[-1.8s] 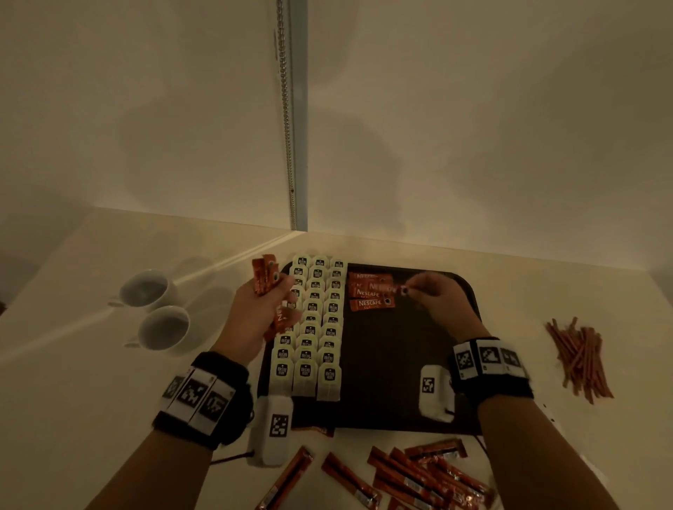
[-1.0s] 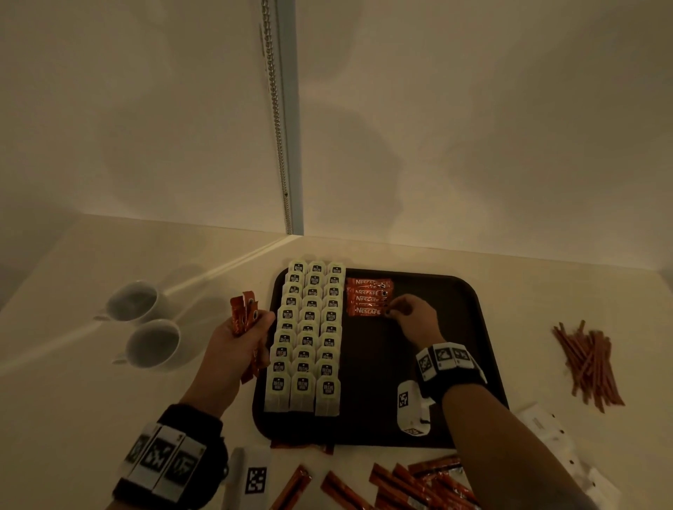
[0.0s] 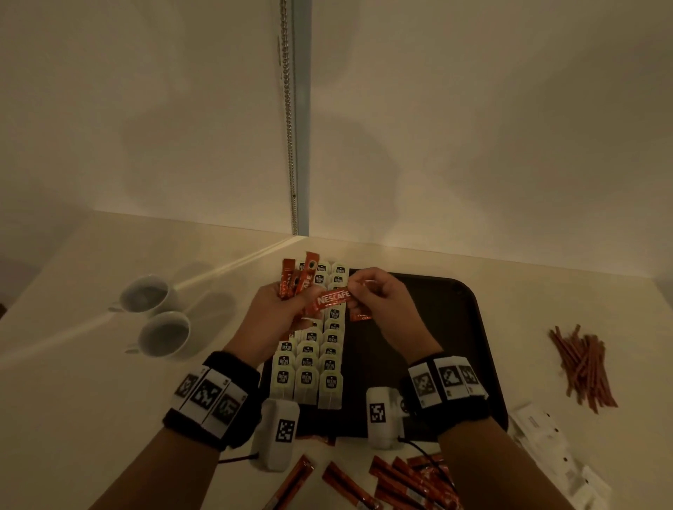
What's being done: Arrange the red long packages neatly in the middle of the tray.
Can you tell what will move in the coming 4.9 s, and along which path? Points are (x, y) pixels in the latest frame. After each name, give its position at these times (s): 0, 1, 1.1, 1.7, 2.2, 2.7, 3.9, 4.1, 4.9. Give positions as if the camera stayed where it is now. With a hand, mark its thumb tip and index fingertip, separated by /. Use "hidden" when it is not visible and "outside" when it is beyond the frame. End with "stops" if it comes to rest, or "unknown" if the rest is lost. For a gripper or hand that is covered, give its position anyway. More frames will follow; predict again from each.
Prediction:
first bunch of red Nescafe sachets: (296, 280) (292, 267) (295, 268) (265, 292) (275, 294) (302, 284) (277, 282) (265, 294) (272, 305)
red Nescafe sachet 2: (332, 299) (338, 282) (341, 287) (370, 319) (369, 317) hidden (370, 315) stops
red Nescafe sachet 3: hidden hidden hidden hidden hidden (335, 302) (353, 297) (373, 321) (370, 321)
left hand: (320, 289)/(321, 290) (324, 282)/(322, 272) (323, 283)/(321, 273) (277, 292)/(273, 298) (287, 296)/(291, 290) (326, 305)/(324, 294) (302, 290)/(305, 287) (280, 293)/(289, 302) (278, 306)/(288, 308)
right hand: (351, 287)/(348, 284) (361, 278)/(356, 273) (366, 284)/(360, 279) (390, 319)/(389, 312) (388, 317)/(390, 309) (349, 290)/(344, 278) (380, 292)/(375, 287) (398, 318)/(396, 311) (393, 321)/(393, 313)

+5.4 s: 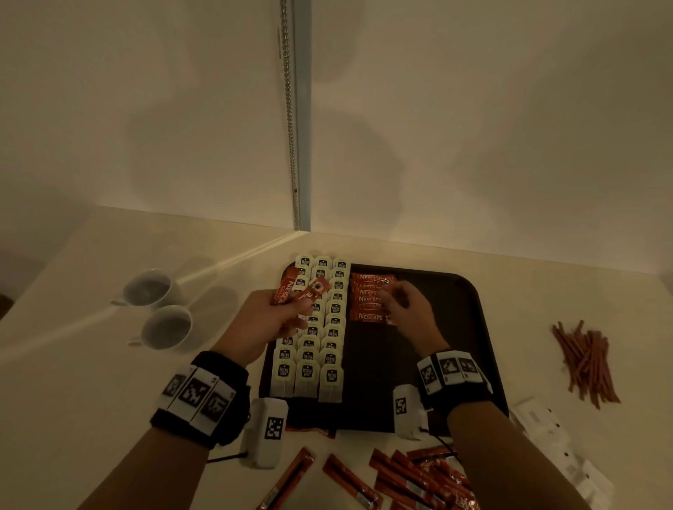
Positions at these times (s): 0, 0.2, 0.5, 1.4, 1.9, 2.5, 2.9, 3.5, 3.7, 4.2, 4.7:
first bunch of red Nescafe sachets: (288, 288) (306, 284) (301, 291) hidden hidden hidden hidden hidden hidden hidden hidden
red Nescafe sachet 4: (310, 292) (329, 296) (332, 293) (324, 297) (375, 302) (371, 323) (372, 323) hidden hidden hidden (373, 323)
red Nescafe sachet 5: hidden hidden hidden (285, 276) (266, 279) (262, 304) (285, 301) (328, 301) (326, 300) (318, 287) (333, 309)
left hand: (308, 300)/(310, 300) (331, 299)/(331, 299) (324, 302)/(328, 309) (319, 298)/(315, 289) (268, 277)/(283, 294) (256, 290)/(284, 308) (277, 317)/(292, 301) (324, 310)/(333, 289) (316, 296)/(320, 281) (334, 300)/(322, 280) (318, 316)/(330, 306)
right hand: (381, 293)/(382, 288) (340, 289)/(334, 284) (346, 275)/(355, 273) (345, 294)/(337, 287) (397, 305)/(396, 298) (391, 325)/(391, 316) (391, 324)/(393, 314) (343, 303)/(331, 295) (342, 301)/(334, 290) (332, 307)/(331, 280) (340, 289)/(339, 272)

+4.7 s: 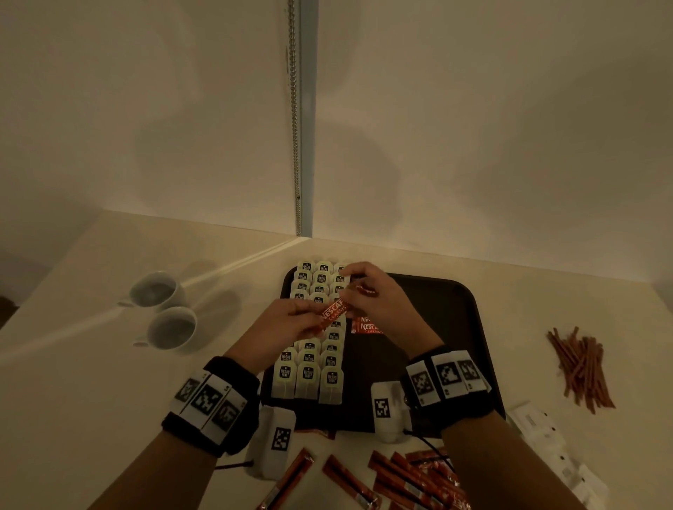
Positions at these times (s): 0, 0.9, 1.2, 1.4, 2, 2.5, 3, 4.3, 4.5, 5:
second bunch of red Nescafe sachets: (416, 481) (416, 481) (416, 481) (416, 481) (416, 481) outside outside (354, 439) (355, 413) (339, 371)
red Nescafe sachet 5: (334, 310) (380, 317) (376, 343) (372, 333) stops
left hand: (319, 317)/(331, 307) (301, 321)/(304, 305) (226, 370)/(237, 363) (194, 401)/(208, 393) (173, 422)/(189, 413) (171, 468)/(188, 460) (154, 499)/(172, 495) (374, 384)/(393, 371) (366, 358)/(380, 360) (351, 309)/(358, 316)
right hand: (341, 290)/(341, 275) (402, 321)/(398, 314) (398, 342)/(397, 336) (394, 336)/(396, 328) (395, 329)/(402, 324) (407, 501)/(431, 456) (399, 484)/(408, 451) (338, 331)/(342, 314) (352, 310)/(343, 301) (351, 309)/(333, 306)

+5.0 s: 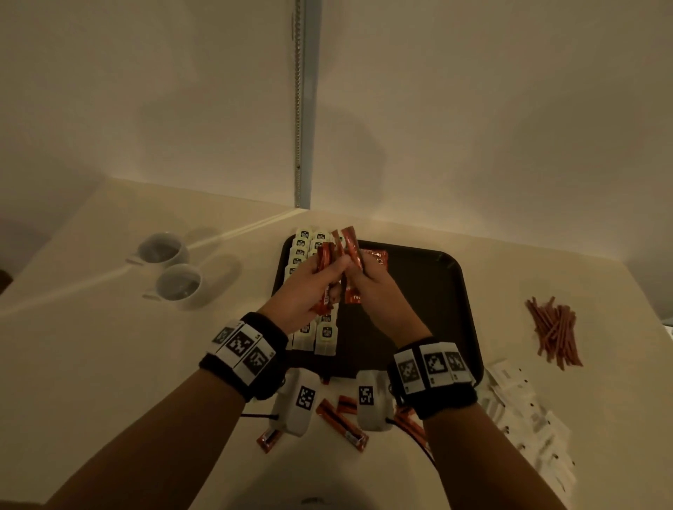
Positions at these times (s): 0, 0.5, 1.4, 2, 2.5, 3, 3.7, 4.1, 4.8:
second bunch of red Nescafe sachets: (338, 265) (336, 263) (323, 260) (314, 250) (294, 253) (281, 266) (298, 267) (317, 251) (309, 239)
red Nescafe sachet 6: hidden hidden (361, 261) (347, 261) (346, 263) (363, 304) stops
left hand: (346, 258)/(352, 263) (336, 246)/(344, 249) (349, 270)/(345, 265) (339, 258)/(337, 250) (318, 249)/(320, 248) (290, 258)/(291, 259) (314, 265)/(315, 263) (333, 263)/(332, 256) (335, 251)/(330, 242)
right hand: (346, 258)/(330, 256) (355, 260)/(349, 250) (348, 268)/(361, 231) (361, 258)/(358, 252) (375, 267)/(371, 261) (386, 305)/(386, 300) (383, 301)/(386, 296) (348, 252)/(340, 254) (342, 257)/(340, 250)

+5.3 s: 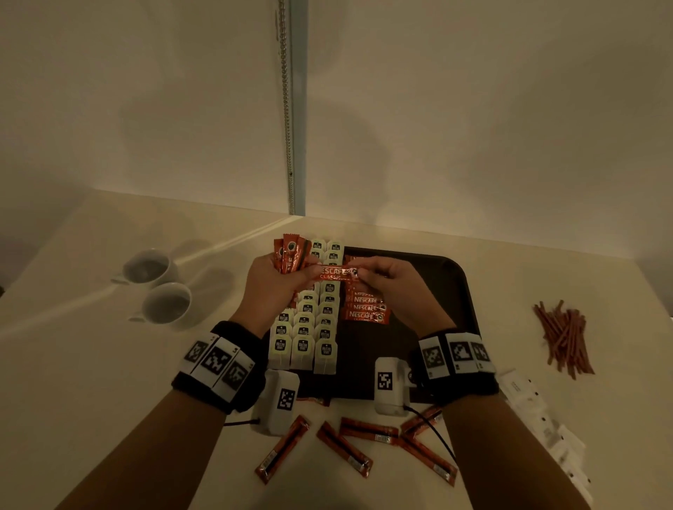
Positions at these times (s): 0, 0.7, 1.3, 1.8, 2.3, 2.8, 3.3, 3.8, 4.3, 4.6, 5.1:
second bunch of red Nescafe sachets: (291, 259) (279, 274) (286, 274) (313, 270) (292, 263) (285, 265) (265, 268) (265, 281) (286, 283) (296, 283) hidden
red Nescafe sachet 7: (335, 272) (363, 326) stops
red Nescafe sachet 8: hidden hidden hidden (341, 284) (329, 284) (333, 280) (366, 316) (364, 329) (363, 332) (365, 332) hidden
left hand: (318, 266)/(316, 260) (285, 265)/(289, 268) (295, 268)/(304, 262) (338, 291)/(335, 278) (319, 273)/(321, 268) (317, 278)/(316, 269) (280, 266)/(280, 277) (269, 273)/(274, 281) (289, 280)/(299, 276) (307, 292)/(304, 287) (330, 286)/(328, 275)
right hand: (361, 272)/(350, 265) (386, 326)/(384, 319) (387, 320)/(388, 314) (359, 268)/(345, 271) (346, 287)/(338, 273) (352, 279)/(348, 269) (396, 316)/(391, 309) (384, 330)/(384, 322) (384, 332)/(388, 326) (385, 322)/(391, 318) (343, 288)/(339, 281)

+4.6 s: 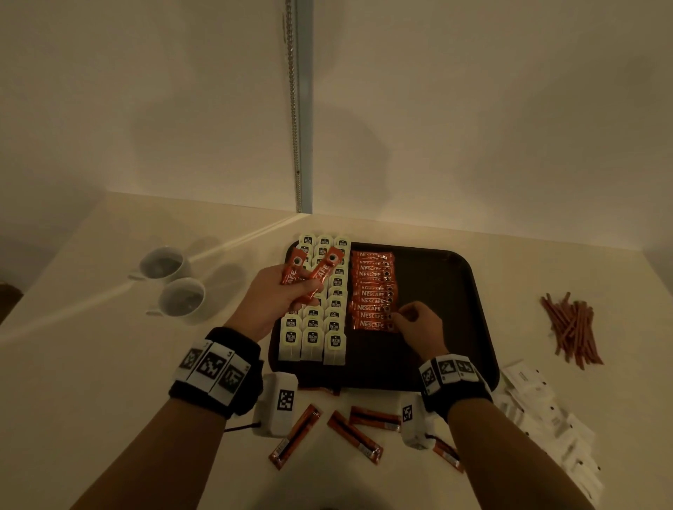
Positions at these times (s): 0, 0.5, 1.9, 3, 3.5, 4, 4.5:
red Nescafe sachet 9: hidden (343, 282) (374, 333) stops
red Nescafe sachet 10: hidden (320, 251) (283, 264) (319, 282) (343, 279) (336, 273) (341, 284)
left hand: (316, 283)/(313, 278) (338, 276)/(337, 266) (292, 268)/(303, 279) (311, 287)/(317, 276) (336, 274)/(333, 248) (342, 270)/(341, 259) (339, 285)/(337, 269)
right hand: (392, 314)/(398, 310) (350, 278)/(346, 272) (397, 335)/(393, 327) (387, 299)/(385, 299) (365, 278)/(359, 270) (363, 278)/(356, 268) (364, 287)/(355, 278)

